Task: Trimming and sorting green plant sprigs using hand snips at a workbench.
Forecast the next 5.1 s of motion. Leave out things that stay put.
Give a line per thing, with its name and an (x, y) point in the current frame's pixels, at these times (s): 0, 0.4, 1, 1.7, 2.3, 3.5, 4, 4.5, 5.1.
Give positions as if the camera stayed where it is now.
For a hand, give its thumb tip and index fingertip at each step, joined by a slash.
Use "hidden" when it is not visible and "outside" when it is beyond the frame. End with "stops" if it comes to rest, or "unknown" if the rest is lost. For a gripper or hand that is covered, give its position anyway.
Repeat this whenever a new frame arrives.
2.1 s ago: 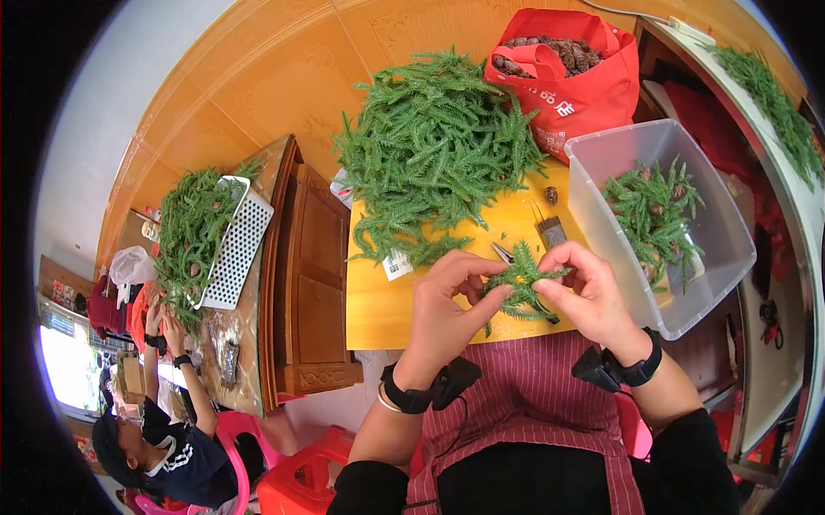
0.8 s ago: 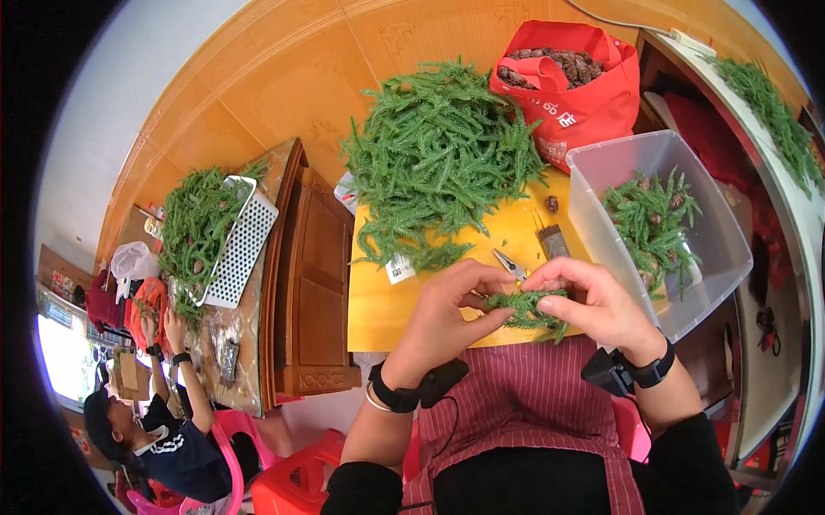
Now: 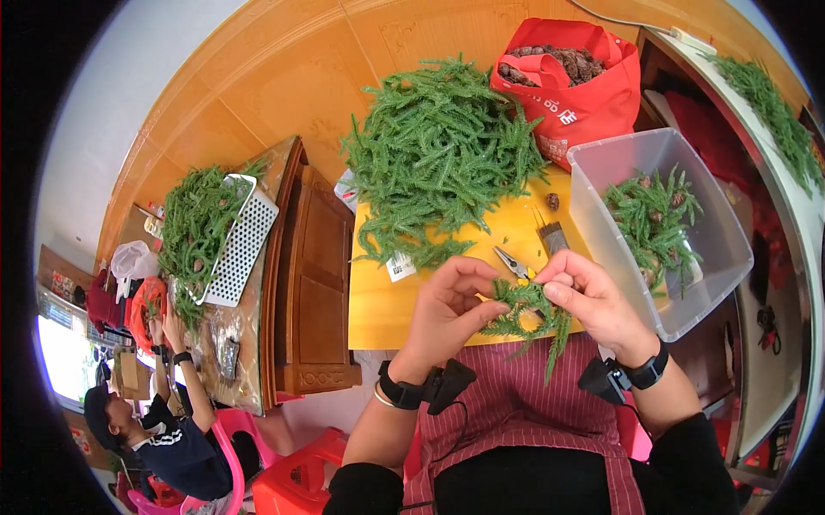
green pine sprig: (531, 310) (514, 302) (511, 302) (514, 308) (516, 318) (519, 291) (518, 298) (525, 283) (525, 284)
left hand: (497, 308)/(491, 277) (489, 291)/(492, 272) (484, 288)/(486, 276) (494, 290)/(496, 280) (497, 298)/(503, 292) (464, 273)/(465, 248) (477, 278)/(483, 261) (493, 288)/(430, 246) (472, 271)/(473, 250)
right hand: (548, 287)/(537, 282) (539, 305)/(535, 289) (537, 303)/(534, 289) (532, 294)/(535, 283) (531, 288)/(530, 296) (559, 266)/(544, 260) (587, 260)/(565, 278) (598, 242)/(578, 260) (601, 238)/(583, 251)

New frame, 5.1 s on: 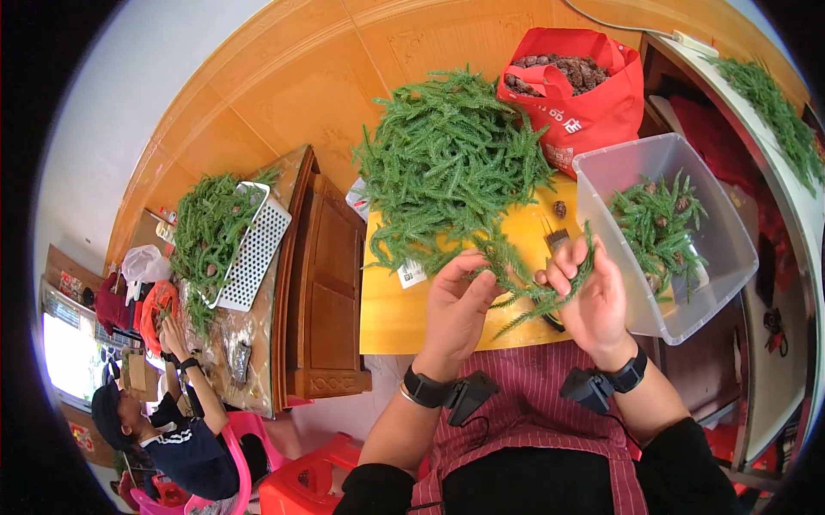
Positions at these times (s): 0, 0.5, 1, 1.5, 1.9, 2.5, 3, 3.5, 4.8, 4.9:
green pine sprig: (531, 288) (514, 282) (526, 293) (533, 299) (533, 291) (532, 302) (535, 306) (536, 311) (540, 302) (540, 303)
left hand: (480, 277)/(481, 257) (489, 273)/(487, 260) (493, 285)/(489, 274) (496, 300)/(496, 283) (494, 285)/(489, 265) (509, 293)/(505, 279) (519, 307)/(512, 288) (518, 308)/(514, 291) (520, 292)/(517, 282) (520, 292)/(517, 282)
right hand: (603, 243)/(586, 257) (557, 295)/(530, 289) (559, 277)/(526, 268) (561, 281)/(527, 272) (589, 271)/(551, 246) (548, 310)/(531, 268) (543, 302)/(524, 277) (537, 313)/(526, 286) (540, 292)/(541, 277) (541, 291)/(542, 276)

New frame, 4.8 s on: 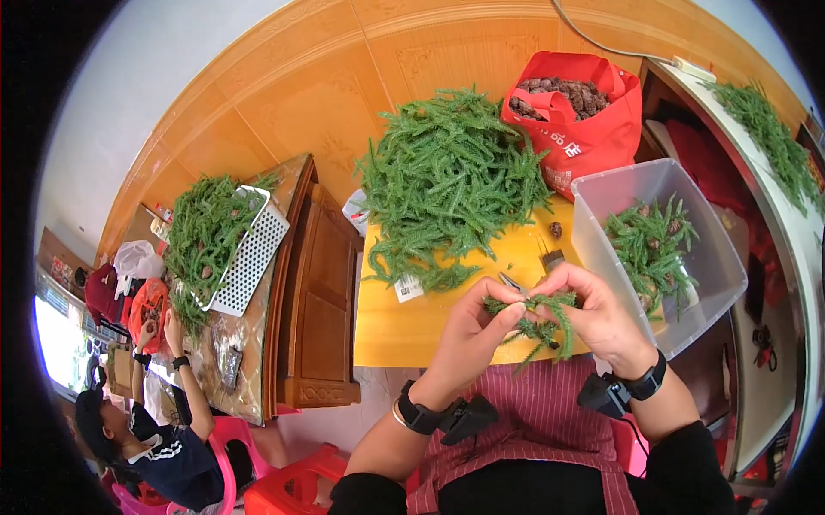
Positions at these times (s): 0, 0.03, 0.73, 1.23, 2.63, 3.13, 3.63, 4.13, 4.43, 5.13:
green pine sprig: (539, 319) (539, 320) (538, 328) (541, 334) (513, 306) (517, 303) (533, 326) (530, 311) (533, 329) (530, 334)
right hand: (539, 309)/(541, 295) (540, 309)/(542, 294) (554, 314)/(543, 304) (549, 330)/(544, 327) (535, 311)/(551, 305) (533, 314)/(529, 307) (536, 316)/(539, 298) (536, 313)/(535, 298) (545, 310)/(547, 306) (549, 321)/(546, 316)

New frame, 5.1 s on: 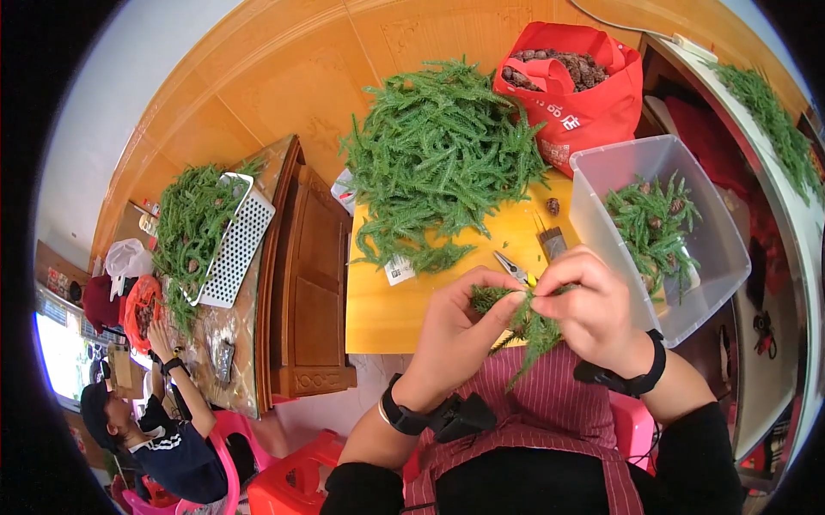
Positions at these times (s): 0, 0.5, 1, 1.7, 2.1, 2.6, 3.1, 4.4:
left hand: (521, 298)/(522, 289) (519, 306)/(516, 295) (528, 319)/(526, 306) (519, 306)/(517, 293) (514, 323)/(512, 316) (519, 333)/(529, 328) (519, 332)/(529, 330) (523, 302)/(522, 294)
right hand: (550, 308)/(547, 304) (542, 306)/(533, 304) (553, 335)/(553, 319) (548, 294)/(558, 281) (559, 302)/(553, 301) (555, 329)/(544, 325) (548, 332)/(546, 324) (549, 309)/(554, 292)

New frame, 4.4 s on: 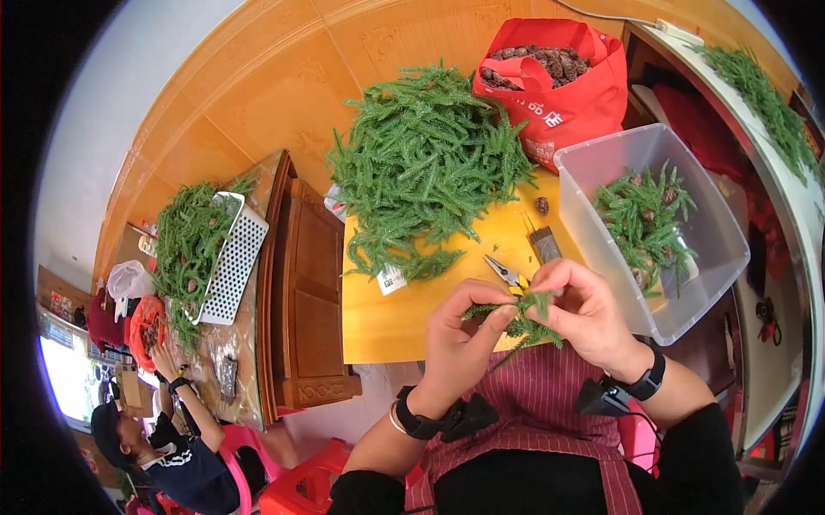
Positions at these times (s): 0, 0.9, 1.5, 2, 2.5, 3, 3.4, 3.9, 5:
green pine sprig: (523, 318) (523, 331) (502, 346) (477, 290) (462, 284) (463, 273) (475, 274) (484, 276) (503, 299)
yellow and black needle-nose pliers: (520, 286) (520, 286) (520, 286) (519, 290) (532, 277) (559, 324) (554, 327) stops
left hand: (509, 309)/(507, 300) (508, 323)/(507, 313) (498, 358)/(487, 327) (478, 319)/(463, 309) (460, 305)/(450, 298) (463, 293)/(452, 288) (474, 297)/(468, 294) (479, 300)/(472, 294) (476, 306)/(464, 289)
right hand: (536, 314)/(540, 297) (537, 316)/(528, 306) (529, 303)/(527, 279) (536, 318)/(541, 277) (556, 301)/(559, 293) (576, 364)/(562, 354) (566, 364)/(552, 352) (566, 365)/(562, 362) (565, 380)/(567, 369)

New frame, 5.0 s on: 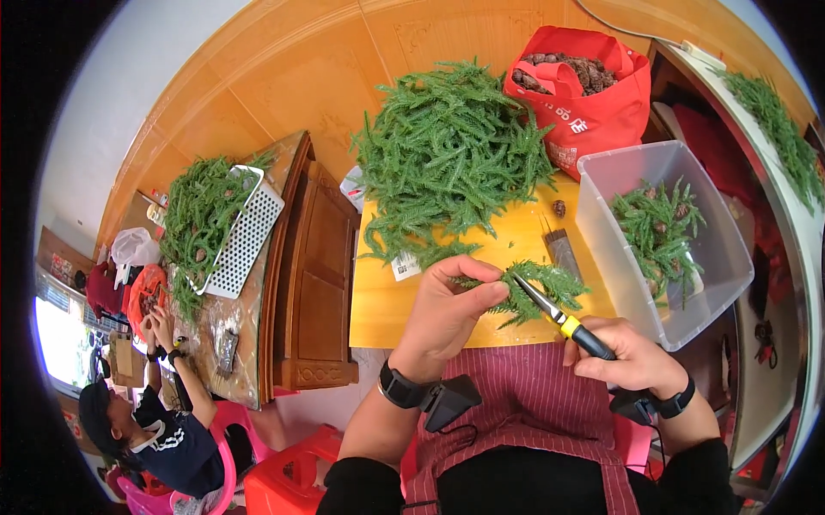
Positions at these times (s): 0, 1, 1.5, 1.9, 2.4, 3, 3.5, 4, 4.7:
green pine sprig: (523, 288) (515, 294) (516, 294) (507, 294) (516, 322) (519, 333) stops
yellow and black needle-nose pliers: (569, 326) (570, 315) (574, 325) (603, 327) (614, 277) (615, 289) (615, 293) (616, 297) (618, 301)
left hand: (497, 293)/(487, 275) (485, 287)/(481, 275) (488, 276)/(487, 270) (480, 257)/(481, 258) (502, 272)/(504, 270) (527, 297)/(517, 293) (535, 303)/(523, 300) stops
right hand: (575, 374)/(576, 365) (571, 366)/(589, 340) (592, 377)/(585, 371) (616, 390)/(637, 366) (656, 327)/(664, 288) (665, 332)/(669, 294) (662, 326)/(657, 295) (659, 331)/(661, 298) (661, 345)/(668, 309)

